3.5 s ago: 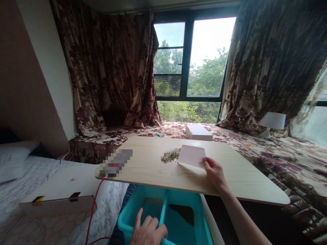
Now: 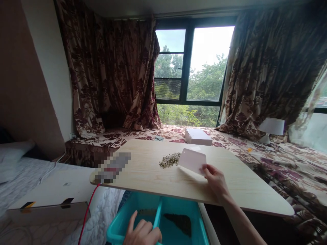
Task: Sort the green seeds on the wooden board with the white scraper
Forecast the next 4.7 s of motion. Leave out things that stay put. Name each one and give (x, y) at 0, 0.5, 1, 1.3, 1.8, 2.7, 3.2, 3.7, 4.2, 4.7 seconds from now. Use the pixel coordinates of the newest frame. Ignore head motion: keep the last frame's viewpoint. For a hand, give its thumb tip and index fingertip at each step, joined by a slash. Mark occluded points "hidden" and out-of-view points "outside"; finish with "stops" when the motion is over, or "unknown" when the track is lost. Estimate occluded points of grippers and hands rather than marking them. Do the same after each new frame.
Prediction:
white plastic scraper: (192, 161) (190, 159) (191, 160) (192, 165) (189, 161) (192, 165) (187, 166) (177, 173) (191, 172) (191, 157)
teal two-compartment bin: hidden hidden hidden (155, 225) (154, 225) (154, 227) (151, 226) (146, 226) (150, 227) (161, 232)
right hand: (203, 165)/(199, 166) (200, 164)/(197, 165) (201, 165)/(198, 165) (203, 169)/(200, 169) (200, 166)/(197, 166) (204, 171)/(201, 169) (198, 172)/(196, 171) (189, 176)/(187, 177) (203, 177)/(202, 175) (200, 162)/(198, 161)

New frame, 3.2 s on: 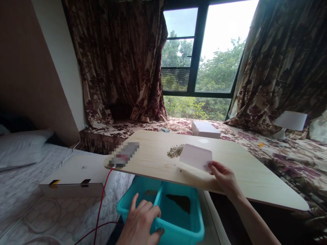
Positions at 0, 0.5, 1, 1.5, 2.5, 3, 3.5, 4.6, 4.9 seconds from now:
white plastic scraper: (196, 157) (185, 163) (199, 162) (200, 149) (198, 151) stops
teal two-compartment bin: (160, 208) (156, 208) (160, 209) (170, 214) (169, 212) (168, 212) (168, 212) (169, 216) (169, 215)
left hand: (154, 228)/(158, 222) (152, 224)/(155, 219) (157, 226)/(160, 221) (168, 238)/(167, 231) (170, 232)/(165, 232) (172, 231)/(166, 231) (168, 227)/(166, 232) (167, 241)/(169, 234) (166, 240)/(169, 234)
right hand: (208, 163)/(205, 162) (198, 167)/(195, 167) (213, 168)/(211, 166) (209, 154)/(206, 153) (209, 156)/(206, 155) stops

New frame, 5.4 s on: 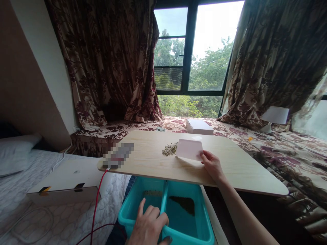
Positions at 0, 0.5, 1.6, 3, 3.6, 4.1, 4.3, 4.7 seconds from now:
white plastic scraper: (189, 149) (189, 151) (180, 158) (190, 148) (188, 150) (188, 148) (186, 149) (185, 150)
teal two-compartment bin: (165, 210) (159, 205) (150, 202) (159, 207) stops
left hand: (161, 236)/(165, 228) (154, 226)/(158, 219) (148, 220)/(152, 213) (155, 230)/(158, 222) stops
right hand: (200, 152)/(197, 151) (200, 153)/(197, 153) (192, 159)/(189, 159) (199, 153)/(197, 152) (198, 153)/(196, 153) (199, 153)/(196, 152) (197, 153)/(194, 152) (196, 153)/(193, 152)

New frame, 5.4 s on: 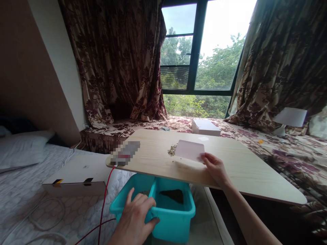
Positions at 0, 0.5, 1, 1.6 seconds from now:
white plastic scraper: (190, 150) (183, 160) (205, 146) (200, 146)
teal two-compartment bin: (154, 203) (154, 203) (171, 211) (172, 211)
left hand: (152, 217)/(154, 213) (151, 215)/(154, 213) (170, 232)/(170, 224) (171, 234)/(170, 227)
right hand: (201, 155)/(198, 154) (196, 164)/(193, 164) (216, 151)/(213, 149) (209, 151)/(207, 150)

